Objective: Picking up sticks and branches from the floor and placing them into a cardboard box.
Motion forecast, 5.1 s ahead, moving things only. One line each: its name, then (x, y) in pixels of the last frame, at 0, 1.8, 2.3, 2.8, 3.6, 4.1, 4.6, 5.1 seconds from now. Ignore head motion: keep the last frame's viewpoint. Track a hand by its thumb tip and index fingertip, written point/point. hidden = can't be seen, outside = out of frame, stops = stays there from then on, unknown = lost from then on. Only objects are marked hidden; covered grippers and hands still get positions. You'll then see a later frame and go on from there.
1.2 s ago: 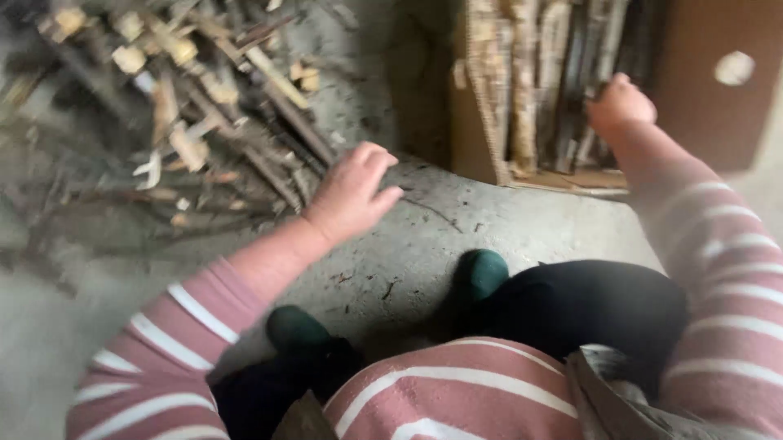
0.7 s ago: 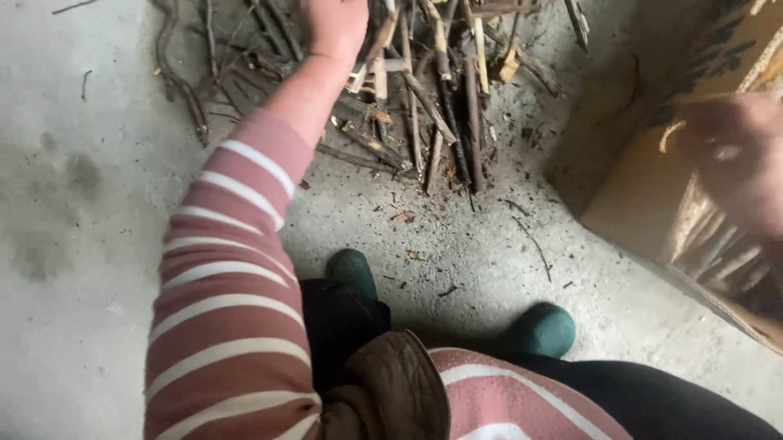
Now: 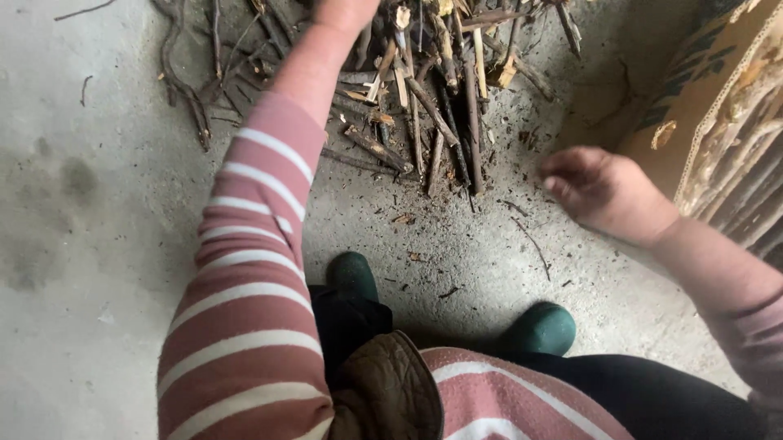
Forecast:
thick smooth grey stick: hidden hidden (423, 20) (467, 110) (507, 133) (768, 190) (768, 202) hidden
right hand: (543, 191)/(534, 179) (741, 145)/(766, 118) (618, 182)/(623, 149) (581, 161)/(552, 166) (524, 219)/(527, 204) (753, 186)/(767, 175) (717, 224)/(735, 220) (594, 191)/(589, 181)

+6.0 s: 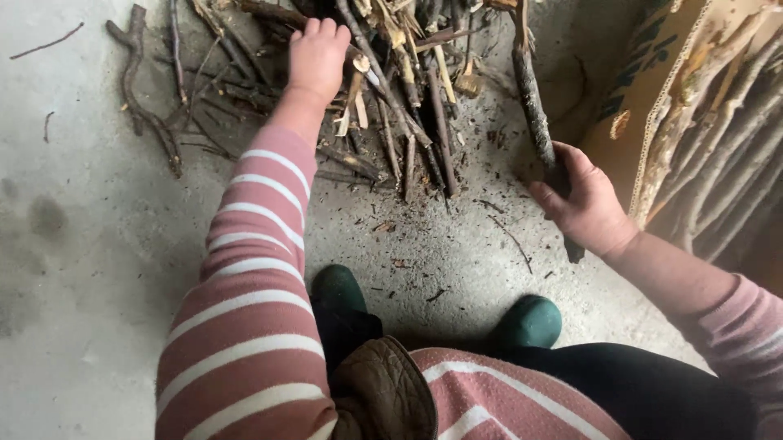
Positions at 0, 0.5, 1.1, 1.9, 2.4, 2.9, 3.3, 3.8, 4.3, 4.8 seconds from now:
dark bark stick with stripped tip: (538, 122) (624, 107) (738, 155) outside outside stops
rough brown branch: (303, 27) (608, 73) (716, 143) (773, 180) (760, 192) hidden hidden hidden hidden hidden
long pale grey stick: (373, 73) (373, 73) (373, 73) (373, 73) (373, 73) (378, 72) (382, 72) (445, 93) (525, 110) (520, 120)
slender grey-brown stick: hidden hidden hidden hidden hidden hidden hidden (392, 106) (392, 106) (400, 132)
left hand: (336, 48)/(340, 40) (582, 164)/(602, 150) (575, 164)/(609, 163) (535, 145)/(554, 141) (537, 137)/(532, 120) (384, 81)/(400, 104) (405, 135)/(425, 112) (525, 155)/(514, 161) (438, 176)/(441, 191) (411, 144)/(411, 140)
right hand: (532, 190)/(544, 150) (585, 132)/(587, 103) unknown

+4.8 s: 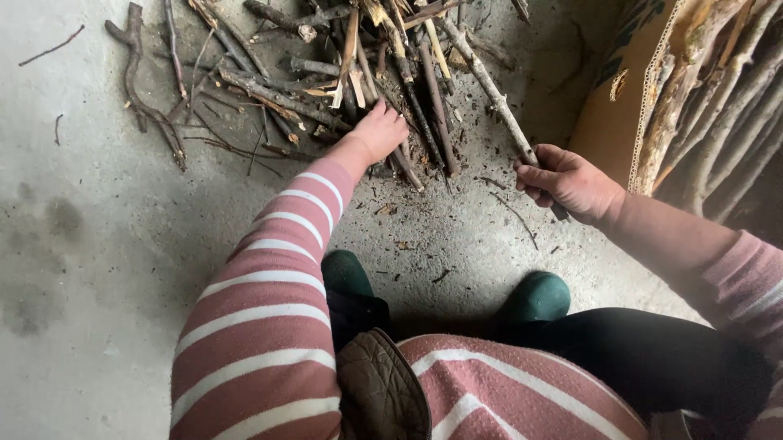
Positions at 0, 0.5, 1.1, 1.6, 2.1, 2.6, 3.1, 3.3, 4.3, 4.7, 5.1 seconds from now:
long pale grey stick: (502, 108) (510, 94) outside (716, 127) (720, 106) hidden hidden hidden hidden hidden hidden
slender grey-brown stick: (385, 125) (487, 147) outside (706, 119) (703, 99) hidden hidden hidden hidden hidden hidden
thin pale tan stick: (349, 51) (349, 51) (349, 51) (349, 51) (349, 51) (349, 51) (334, 52) (354, 54) (406, 77) (391, 22) (425, 5)
sturdy light brown stick: hidden hidden hidden hidden hidden hidden hidden hidden outside (468, 41) (465, 26)
left hand: (400, 136)/(400, 132) (488, 151)/(492, 144) (572, 120)/(596, 102) (531, 138)/(550, 125) (463, 62)/(452, 44) outside/(287, 13) (350, 55)/(344, 62) (369, 101)/(359, 101) (333, 134)/(309, 140) (361, 68)/(378, 103) (420, 73)/(413, 47)
right hand: (518, 169)/(523, 174) (522, 163)/(526, 161) (732, 177)/(750, 143) (644, 175)/(655, 165) (642, 149)/(666, 156) (569, 89)/(584, 75) (463, 169)/(465, 157) (475, 174)/(475, 157) (462, 67)/(480, 40) (463, 11)/(470, 67) (451, 67)/(444, 71)

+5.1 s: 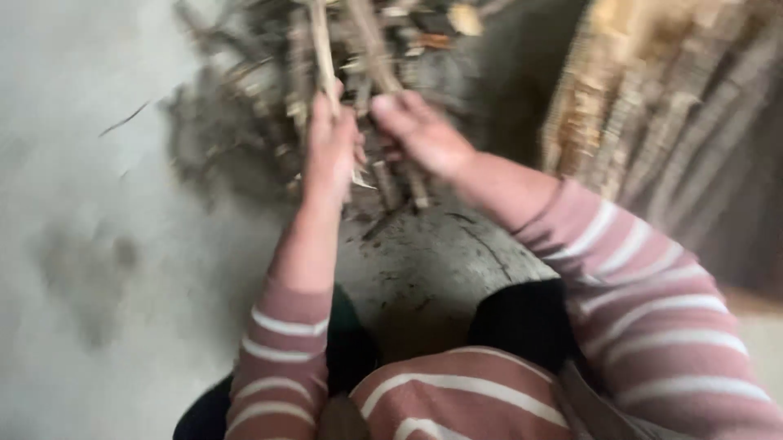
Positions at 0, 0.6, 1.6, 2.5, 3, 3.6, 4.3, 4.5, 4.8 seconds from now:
thin pale tan stick: (325, 64) (642, 78) hidden hidden hidden hidden hidden hidden hidden
sturdy light brown stick: (382, 71) (657, 87) hidden hidden hidden hidden hidden hidden hidden
slim dark grey stick: (394, 218) hidden (441, 145) (457, 118) (612, 123) (645, 103) hidden hidden hidden
grey stick with orange patch: hidden (315, 123) (315, 123) (397, 133) (588, 103) (628, 100) hidden hidden hidden
straight reddish-brown stick: (382, 132) (382, 132) (382, 132) (382, 132) (382, 132) (382, 132) (409, 168) (411, 166) (415, 180)
left hand: (348, 110)/(344, 91) (464, 147)/(464, 125) (430, 202)/(426, 196) (421, 179)/(433, 179) (504, 192)/(510, 179) (498, 176)/(500, 180) (420, 177)/(394, 166) (427, 175)/(390, 164) (438, 184)/(433, 189)
right hand: (368, 103)/(379, 106) (619, 110)/(627, 94) (494, 159)/(491, 141) (458, 169)/(459, 157) (587, 146)/(595, 134) (617, 138)/(616, 136) (495, 84)/(501, 61) (414, 102)/(412, 92) (430, 187)/(446, 185)

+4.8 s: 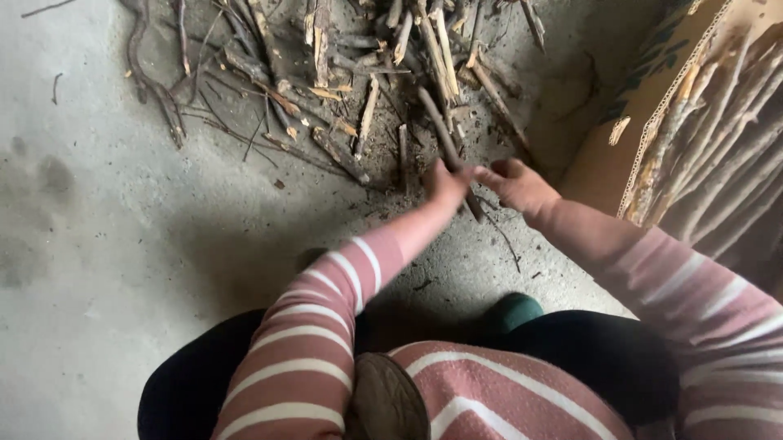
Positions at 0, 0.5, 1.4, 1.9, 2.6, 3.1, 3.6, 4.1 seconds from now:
straight reddish-brown stick: (450, 153) (553, 133) (577, 133) outside outside hidden hidden hidden
long curved tan stick: (434, 61) (434, 61) (572, 80) outside hidden hidden hidden hidden
wide flat bark-covered stick: (321, 31) (321, 31) (321, 31) (321, 31) (321, 31) (321, 31) (336, 37) (371, 32)
left hand: (476, 164)/(464, 168) (486, 144)/(490, 134) (561, 184)/(549, 172) (564, 145)/(563, 147) (464, 116)/(452, 119) (415, 168)/(400, 165) (340, 42)/(341, 48) (383, 46)/(391, 53)
right hand: (474, 168)/(485, 168) (522, 136)/(529, 122) (526, 133)/(544, 102) outside (765, 130)/outside (504, 193)/(504, 167) (448, 215)/(442, 198) (467, 179)/(458, 163)

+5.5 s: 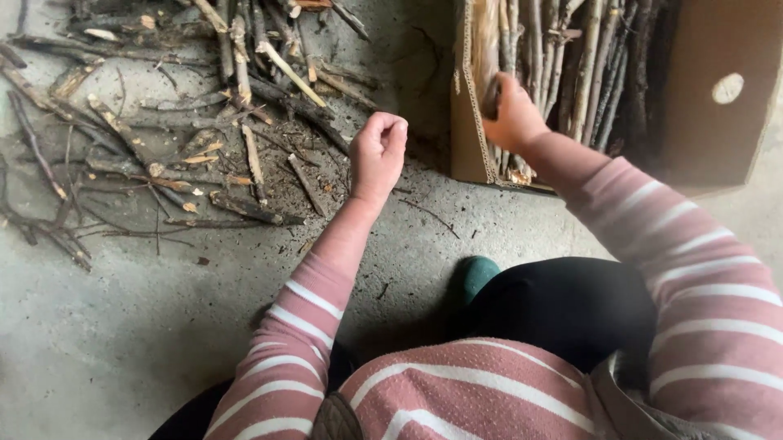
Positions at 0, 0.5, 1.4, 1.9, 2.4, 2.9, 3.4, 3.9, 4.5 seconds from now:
short thick dark stick: (254, 211) (277, 214) (268, 164) (310, 167) (336, 176) (349, 150) (447, 111) (681, 81) (650, 91)
short straight brown stick: (306, 185) (306, 185) (306, 185) (306, 185) (287, 175) (351, 151) (430, 126) (649, 87) (625, 94)
thin knobbly grey stick: hidden hidden hidden (268, 134) (301, 154) (339, 142) (404, 92) (630, 93) (619, 83)
left hand: (402, 124)/(404, 128) (308, 201)/(309, 191) (281, 204)/(277, 180) (273, 169)/(256, 162) (317, 183)/(301, 185) (373, 161)/(366, 140) (409, 102)/(419, 93) (426, 126)/(429, 132) (342, 166)/(334, 171)
right hand: (492, 129)/(497, 78) (470, 68)/(470, 49) (331, 181)/(335, 139) (359, 193)/(361, 165) (370, 204)/(376, 179) (342, 162)/(362, 141) (403, 155)/(414, 106) (630, 77)/(674, 59) (598, 120)/(647, 99)

